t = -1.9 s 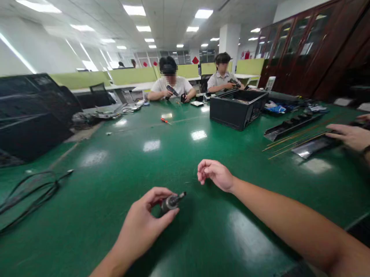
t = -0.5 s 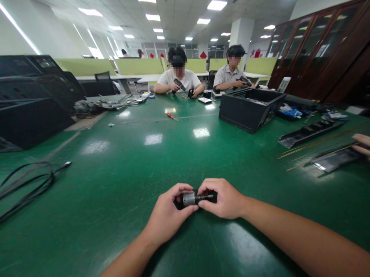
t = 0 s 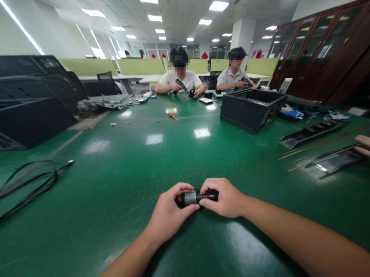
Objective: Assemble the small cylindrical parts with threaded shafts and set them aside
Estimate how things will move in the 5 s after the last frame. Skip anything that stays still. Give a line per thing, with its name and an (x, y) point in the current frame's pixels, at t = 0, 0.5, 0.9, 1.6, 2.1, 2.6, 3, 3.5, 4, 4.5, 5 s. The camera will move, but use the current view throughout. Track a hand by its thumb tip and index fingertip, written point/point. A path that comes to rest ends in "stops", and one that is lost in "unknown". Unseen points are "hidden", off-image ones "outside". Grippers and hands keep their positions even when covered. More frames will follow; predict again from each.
right hand: (202, 203)/(202, 199) (202, 204)/(203, 199) (201, 203)/(203, 199) (202, 203)/(203, 199) (203, 203)/(204, 199) (203, 202)/(204, 198) (203, 202)/(205, 198) (203, 202)/(204, 198) (203, 201)/(205, 198) (203, 199)/(205, 196) (204, 195)/(206, 196)

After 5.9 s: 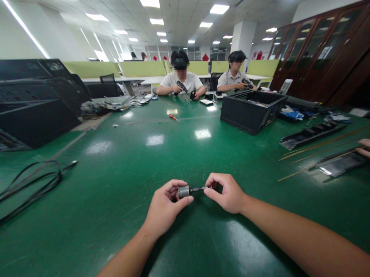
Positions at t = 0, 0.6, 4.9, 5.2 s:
right hand: (205, 191)/(208, 192) (210, 176)/(212, 182) (199, 206)/(198, 206) (202, 202)/(198, 196)

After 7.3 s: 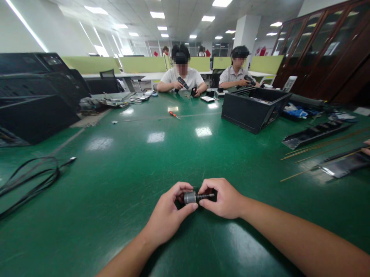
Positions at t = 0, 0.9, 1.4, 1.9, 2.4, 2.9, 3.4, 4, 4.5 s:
small metal cylinder with threaded shaft: (194, 198) (193, 198) (193, 197) (193, 196) (193, 196) (192, 195) (191, 193) (189, 191) (188, 190)
left hand: (195, 204)/(194, 192) (196, 204)/(194, 193) (195, 203)/(193, 193) (194, 203)/(192, 193) (194, 202)/(192, 192) (194, 201)/(192, 192) (195, 198)/(191, 190) (193, 196)/(189, 188) (192, 195)/(188, 187)
right hand: (202, 203)/(201, 199) (200, 203)/(201, 199) (201, 203)/(202, 199) (201, 202)/(202, 198) (201, 202)/(202, 198) (201, 200)/(203, 197) (201, 198)/(203, 195) (201, 194)/(203, 193) (201, 193)/(203, 192)

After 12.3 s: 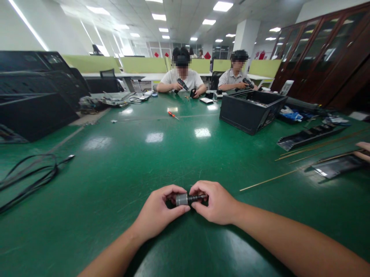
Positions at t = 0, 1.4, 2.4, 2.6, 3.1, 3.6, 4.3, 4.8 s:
left hand: (189, 207)/(188, 197) (188, 204)/(187, 195) (188, 203)/(188, 194) (188, 202)/(188, 194) (188, 201)/(187, 194) (188, 200)/(188, 193) stops
right hand: (196, 206)/(191, 199) (195, 201)/(194, 198) (194, 202)/(195, 199) (194, 201)/(196, 199) (194, 201)/(195, 199) (193, 199)/(195, 198) stops

